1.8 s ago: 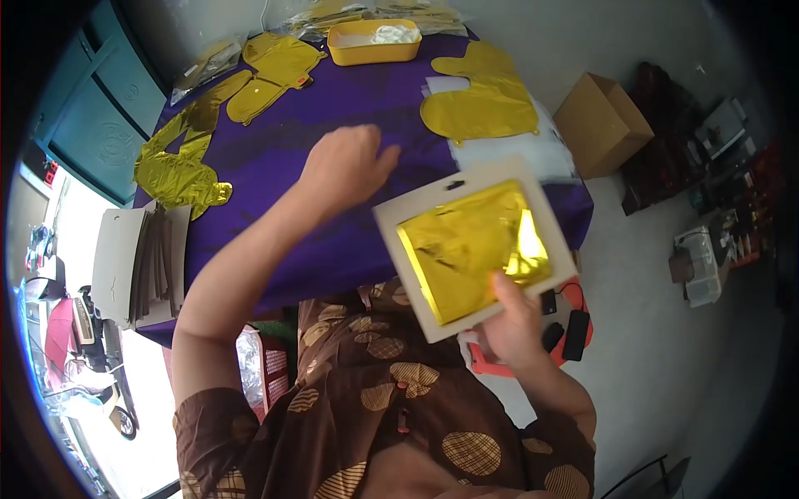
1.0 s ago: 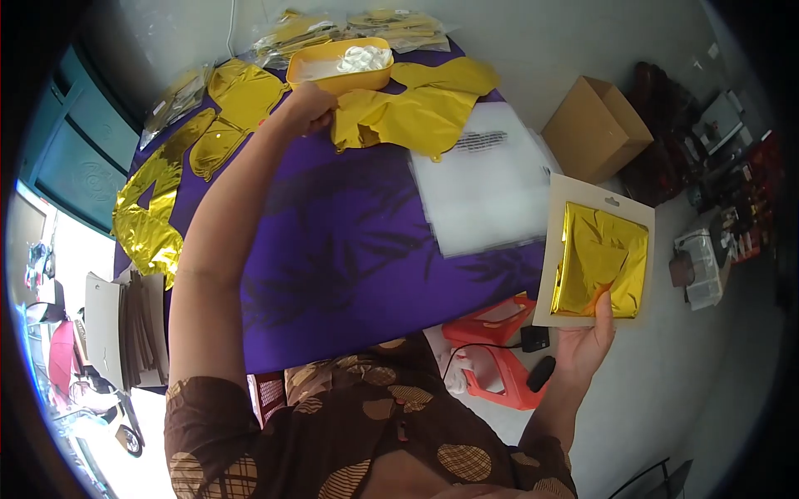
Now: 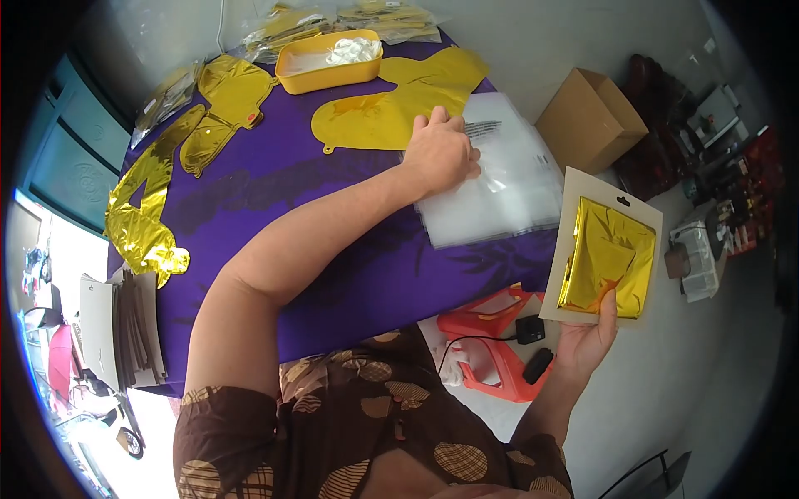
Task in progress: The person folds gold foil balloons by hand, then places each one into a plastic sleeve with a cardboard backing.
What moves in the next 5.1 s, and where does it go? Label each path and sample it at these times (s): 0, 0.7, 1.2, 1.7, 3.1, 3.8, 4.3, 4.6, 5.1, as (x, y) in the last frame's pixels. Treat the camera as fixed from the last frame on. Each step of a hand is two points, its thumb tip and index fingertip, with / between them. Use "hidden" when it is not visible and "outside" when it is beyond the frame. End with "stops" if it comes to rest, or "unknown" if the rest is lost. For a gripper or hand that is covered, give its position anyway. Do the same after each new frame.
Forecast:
folded gold foil balloon on cardboard backing: (607, 253) (606, 253) (568, 263) (441, 326) (385, 359) (355, 358) (336, 355) (304, 371) (318, 412)
clear plastic sleeve: (487, 172) (392, 81) (258, 315) (239, 330) (238, 355) (224, 360) (193, 391) (186, 386) (267, 390)
left hand: (471, 176)/(473, 164) (386, 85)/(402, 74) (284, 296)/(279, 293) (289, 303)/(280, 303) (327, 342)/(315, 336) (298, 379)/(293, 376) (284, 396)/(265, 388) (218, 382)/(228, 343) (262, 406)/(267, 387)
right hand: (615, 295)/(611, 270) (613, 301)/(607, 270) (580, 313)/(577, 274) (477, 359)/(479, 307) (416, 374)/(409, 334) (378, 379)/(372, 344) (362, 382)/(354, 355) (347, 388)/(336, 365) (395, 422)/(399, 421)

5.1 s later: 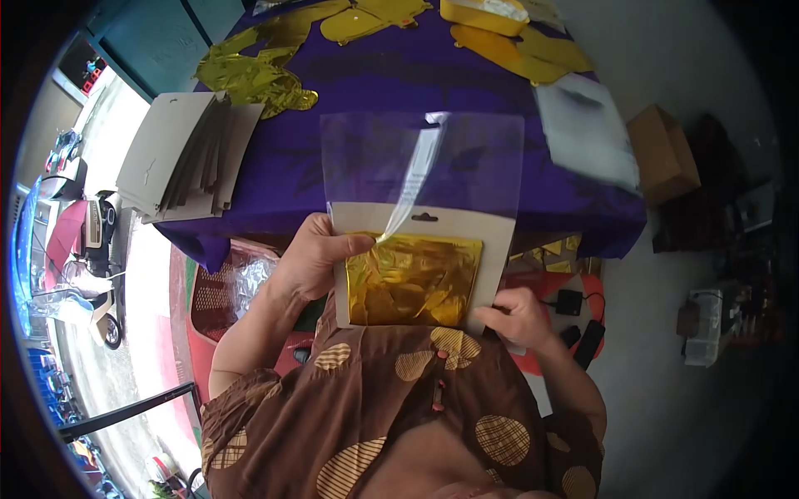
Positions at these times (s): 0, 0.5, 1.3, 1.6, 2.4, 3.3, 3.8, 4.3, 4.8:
folded gold foil balloon on cardboard backing: (417, 274) (410, 282) (405, 273) (400, 273) (413, 270) (421, 268) (413, 273) (411, 271) (421, 267)
clear plastic sleeve: (421, 200) (417, 207) (400, 198) (395, 197) (419, 194) (432, 209) (415, 219) (411, 235) (423, 231)
left hand: (368, 243)/(383, 224) (368, 252)/(380, 233) (355, 252)/(366, 226) (264, 239)/(366, 209) (324, 275)/(373, 251) (374, 314)/(384, 290) (351, 239)/(367, 233) (355, 274)/(372, 265) (367, 271)/(381, 266)
right hand: (481, 312)/(480, 317) (485, 218)/(454, 226) (472, 301)/(471, 312) (466, 296)/(470, 311) (491, 238)/(476, 227) (478, 263)/(466, 259) (479, 256)/(466, 253) (470, 297)/(460, 295) (488, 235)/(475, 227)

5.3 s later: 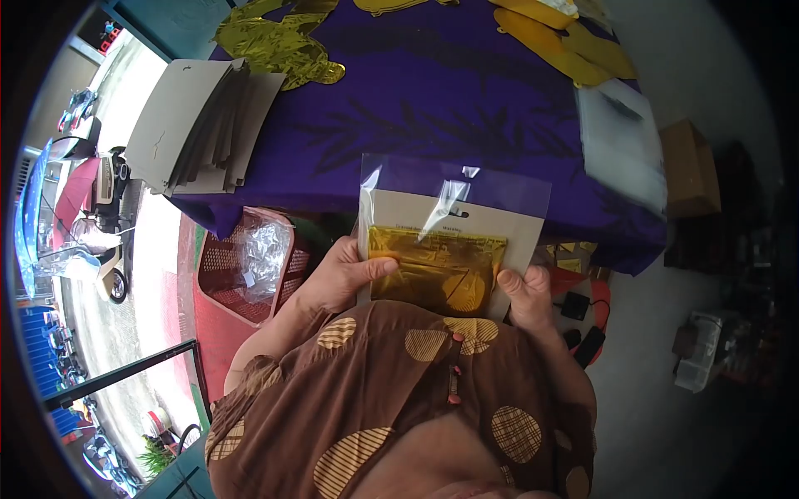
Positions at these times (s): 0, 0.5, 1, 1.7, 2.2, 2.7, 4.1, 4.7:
folded gold foil balloon on cardboard backing: (439, 264) (446, 212) (467, 137) (464, 153) (464, 153) (471, 144) (445, 101) (445, 101)
clear plastic sleeve: (446, 243) (450, 204) (470, 140) (465, 155) (465, 156) (472, 146) (446, 110) (446, 110)
left hand: (394, 265)/(407, 248) (401, 234)/(412, 226) (445, 127)/(450, 144) (473, 205)/(496, 164) (475, 197)/(499, 157) (477, 188)/(494, 134) (432, 97)/(436, 70) (428, 90)/(431, 74)
right hand: (500, 274)/(487, 266) (551, 229)/(514, 240) (534, 188)/(500, 194) (485, 218)/(460, 231) (482, 217)/(453, 234) (488, 204)/(462, 223) outside outside

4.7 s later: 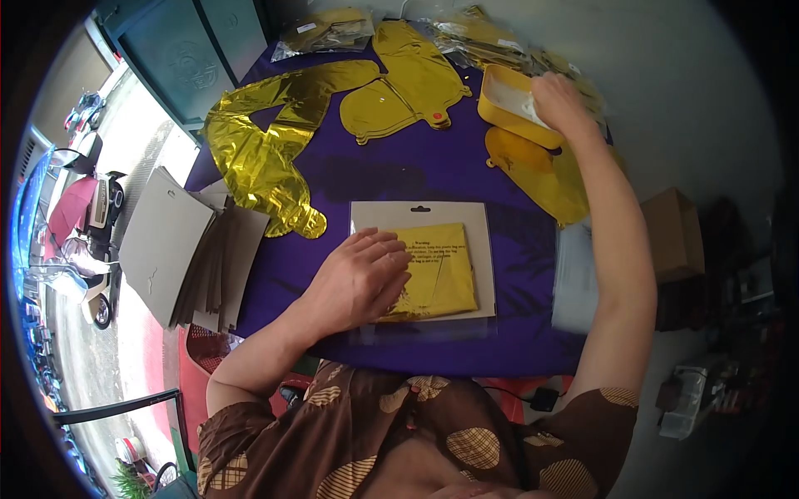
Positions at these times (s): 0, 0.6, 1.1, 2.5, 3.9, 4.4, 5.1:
thin white straw: hidden (534, 293) (493, 331) (486, 324) (434, 366) (434, 367) (485, 350)
left hand: (402, 279)/(407, 263) (452, 318)/(480, 266) (459, 296)/(474, 261) (426, 316)/(470, 267) (392, 322)/(411, 304) (385, 328)/(401, 307) (443, 321)/(479, 264)
right hand: (544, 95)/(541, 90) (550, 314)/(557, 311) (501, 349)/(512, 354) (497, 343)/(504, 348) (465, 365)/(469, 363) (462, 366)/(468, 363) (498, 365)/(510, 376)

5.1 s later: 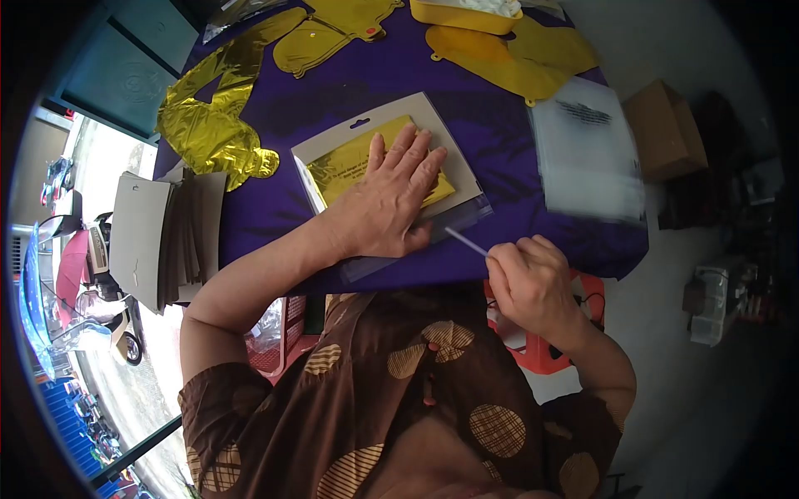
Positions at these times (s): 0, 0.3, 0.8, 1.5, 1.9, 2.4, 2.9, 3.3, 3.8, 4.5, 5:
thin white straw: (469, 243) (474, 229) (474, 218) (458, 193) (457, 192) (458, 192) (455, 189) (452, 183) (451, 184) (454, 186) (461, 188)
left hand: (417, 222)/(438, 149) (408, 216)/(432, 152) (409, 215)/(431, 148) (426, 230)/(420, 176) (424, 231)/(420, 171) (421, 231)/(421, 169) (420, 229)/(420, 170) (418, 229)/(417, 169) (409, 221)/(421, 164) (410, 207)/(427, 163) (412, 207)/(429, 166)
right hand: (489, 258)/(505, 269) (489, 249)/(502, 261) (485, 237)/(497, 250) (479, 208)/(482, 217) (476, 213)/(477, 212) (476, 209)/(481, 219) (472, 209)/(476, 219) (466, 205)/(470, 205) (471, 207)/(473, 209) (480, 207)/(477, 208) (470, 209)/(487, 224)

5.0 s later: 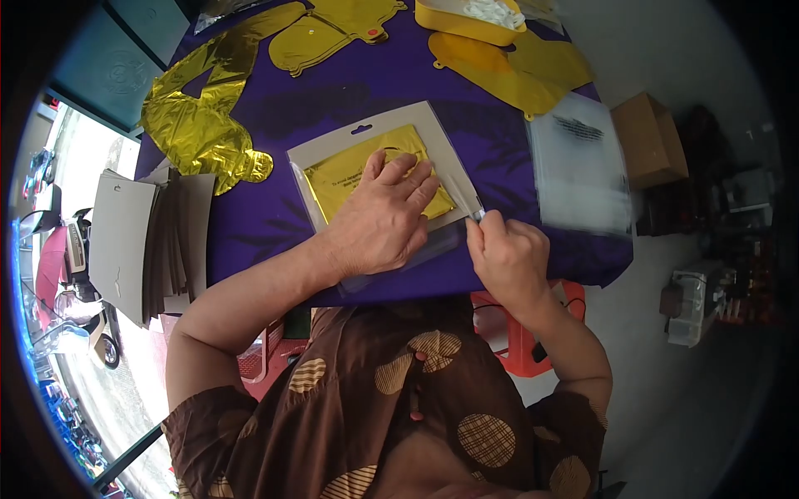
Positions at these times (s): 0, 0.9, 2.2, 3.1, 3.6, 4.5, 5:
folded gold foil balloon on cardboard backing: (381, 180) (381, 180) (382, 180) (408, 274) (424, 308) (443, 311) (431, 305)
clear plastic sleeve: (385, 186) (385, 186) (386, 187) (415, 277) (429, 306) (443, 305) (430, 308)
thin white straw: (464, 202) (460, 184) hidden hidden hidden hidden hidden
left hand: (415, 220)/(434, 178) (413, 225)/(432, 179) (410, 209)/(429, 179) (442, 269)/(435, 257) (446, 285)/(444, 261) (456, 289)/(460, 271) (445, 279)/(464, 230)
right hand: (472, 223)/(490, 238) (481, 207)/(492, 222) (429, 257)/(451, 198) (445, 315)/(427, 316) (475, 329)/(490, 340) (489, 297)/(477, 289) (502, 249)/(512, 236)

